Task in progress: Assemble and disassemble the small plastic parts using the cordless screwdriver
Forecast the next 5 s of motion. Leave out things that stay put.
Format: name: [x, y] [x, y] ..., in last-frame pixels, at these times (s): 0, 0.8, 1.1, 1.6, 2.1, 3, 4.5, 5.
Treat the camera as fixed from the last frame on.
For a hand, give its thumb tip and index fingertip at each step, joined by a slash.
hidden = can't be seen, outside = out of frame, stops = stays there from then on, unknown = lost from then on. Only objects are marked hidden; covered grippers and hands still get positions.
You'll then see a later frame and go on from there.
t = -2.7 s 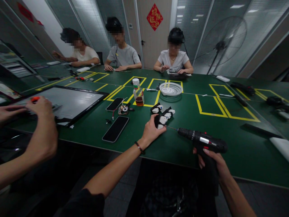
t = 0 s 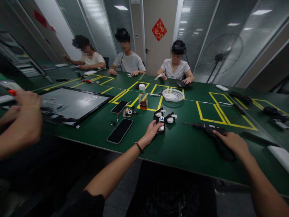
black and white plastic assembly: [161, 124] [164, 126] [165, 127] [166, 128] [164, 126] [163, 126] [165, 127] [166, 127]
left hand: [163, 123]/[163, 122] [166, 127]/[165, 123] [168, 128]/[167, 123] [168, 129]/[168, 124] [166, 126]/[165, 122] stops
right hand: [216, 132]/[222, 138] [168, 129]/[167, 128] [169, 127]/[168, 127] [169, 128]/[168, 129] [173, 124]/[172, 124] [170, 127]/[169, 125] stops

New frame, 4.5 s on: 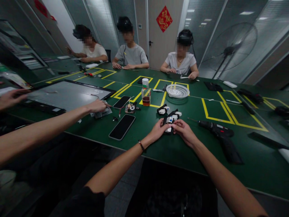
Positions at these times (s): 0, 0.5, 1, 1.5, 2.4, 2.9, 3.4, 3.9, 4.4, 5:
black cordless screwdriver: [222, 134] [222, 134] [222, 134] [222, 134] hidden hidden hidden [208, 115] [212, 116] [211, 117]
black and white plastic assembly: [168, 125] [169, 125] [173, 128] [178, 128] [193, 120] stops
black and white plastic assembly: [176, 115] [176, 115] [176, 115] [176, 115] [176, 114] [177, 114] [172, 115] [165, 113] stops
left hand: [171, 125]/[170, 121] [170, 125]/[171, 119] [175, 129]/[174, 121] [182, 129]/[178, 121] [196, 114]/[189, 107] [182, 116]/[174, 115] [176, 112]/[174, 115] [165, 109]/[168, 112] [167, 110]/[168, 109] [167, 109]/[168, 108]
right hand: [174, 126]/[175, 123] [174, 126]/[173, 124] [177, 129]/[177, 125] [210, 133]/[218, 125] unknown

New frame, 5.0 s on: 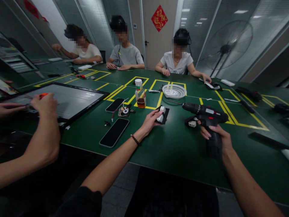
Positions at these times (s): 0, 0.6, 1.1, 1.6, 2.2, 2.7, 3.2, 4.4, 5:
black cordless screwdriver: [210, 121] [211, 121] [212, 120] [208, 124] [207, 125] stops
black and white plastic assembly: [162, 115] [163, 116] [161, 113] [157, 111] stops
left hand: [162, 112]/[164, 110] [161, 112]/[166, 113] [160, 112]/[160, 108] [160, 113]/[154, 103] stops
right hand: [211, 127]/[205, 120] [211, 126]/[206, 119] [213, 127]/[206, 118] [206, 129]/[200, 124] [205, 130]/[199, 123] [205, 130]/[199, 124] [205, 130]/[199, 125] [206, 129]/[199, 123] [202, 131]/[198, 123]

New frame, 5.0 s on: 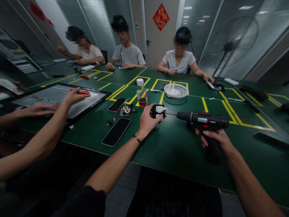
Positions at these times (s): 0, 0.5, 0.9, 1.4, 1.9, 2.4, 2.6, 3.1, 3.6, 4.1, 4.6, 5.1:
black cordless screwdriver: [209, 127] [209, 127] [211, 126] [212, 126] [209, 126] [208, 128] [209, 128] [207, 128] [208, 127] [218, 120] [216, 121] [226, 129]
black and white plastic assembly: [158, 112] [159, 112] [159, 112] [160, 112] [160, 112] [159, 112] [160, 113] [159, 113] [160, 113] [171, 123] stops
left hand: [161, 115]/[156, 104] [161, 115]/[156, 105] [160, 112]/[158, 107] [162, 114]/[156, 105] [163, 115]/[158, 105] [162, 116]/[158, 105] [163, 116]/[158, 106] [162, 117]/[158, 105] [163, 117]/[158, 106] [172, 129]/[174, 115] [171, 131]/[174, 116] [169, 130]/[171, 116]
right hand: [205, 132]/[200, 123] [205, 131]/[199, 125] [206, 131]/[201, 125] [208, 131]/[201, 125] [206, 132]/[201, 120] [204, 133]/[198, 123] [204, 135]/[199, 123] [203, 132]/[197, 124] [205, 132]/[199, 123] [214, 124]/[211, 118] [212, 124]/[207, 118] [223, 132]/[215, 127]

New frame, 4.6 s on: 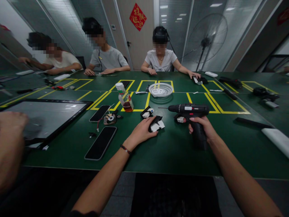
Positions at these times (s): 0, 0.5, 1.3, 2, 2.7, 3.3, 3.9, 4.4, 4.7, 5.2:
black cordless screwdriver: [194, 116] [204, 121] [219, 131] stops
black and white plastic assembly: [157, 125] [156, 124] [153, 117] [157, 120] [156, 117] [158, 116] [158, 117] [157, 117] [156, 120] [153, 119]
left hand: [158, 132]/[158, 116] [156, 131]/[156, 117] [151, 119]/[152, 114] [157, 125]/[156, 115] [159, 125]/[154, 110] [155, 122]/[152, 110] [153, 119]/[155, 115] [155, 122]/[156, 116] [155, 122]/[157, 121] [150, 119]/[156, 119]
right hand: [192, 118]/[188, 113] [202, 125]/[196, 121] unknown

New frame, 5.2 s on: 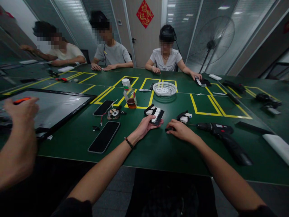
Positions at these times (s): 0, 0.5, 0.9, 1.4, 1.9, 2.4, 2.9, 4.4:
black and white plastic assembly: [157, 116] [160, 118] [161, 120] stops
tiny black plastic piece: [167, 130] [169, 120] [167, 120] hidden hidden hidden hidden hidden
left hand: [155, 116]/[160, 117] [160, 120]/[162, 118] [163, 123]/[163, 118] [165, 124]/[163, 118] stops
right hand: [168, 132]/[166, 129] [170, 122]/[169, 120] [169, 121]/[169, 119] [168, 122]/[169, 121] [168, 122]/[169, 121] [168, 122]/[169, 122] [167, 124]/[169, 123] [167, 124]/[169, 123]

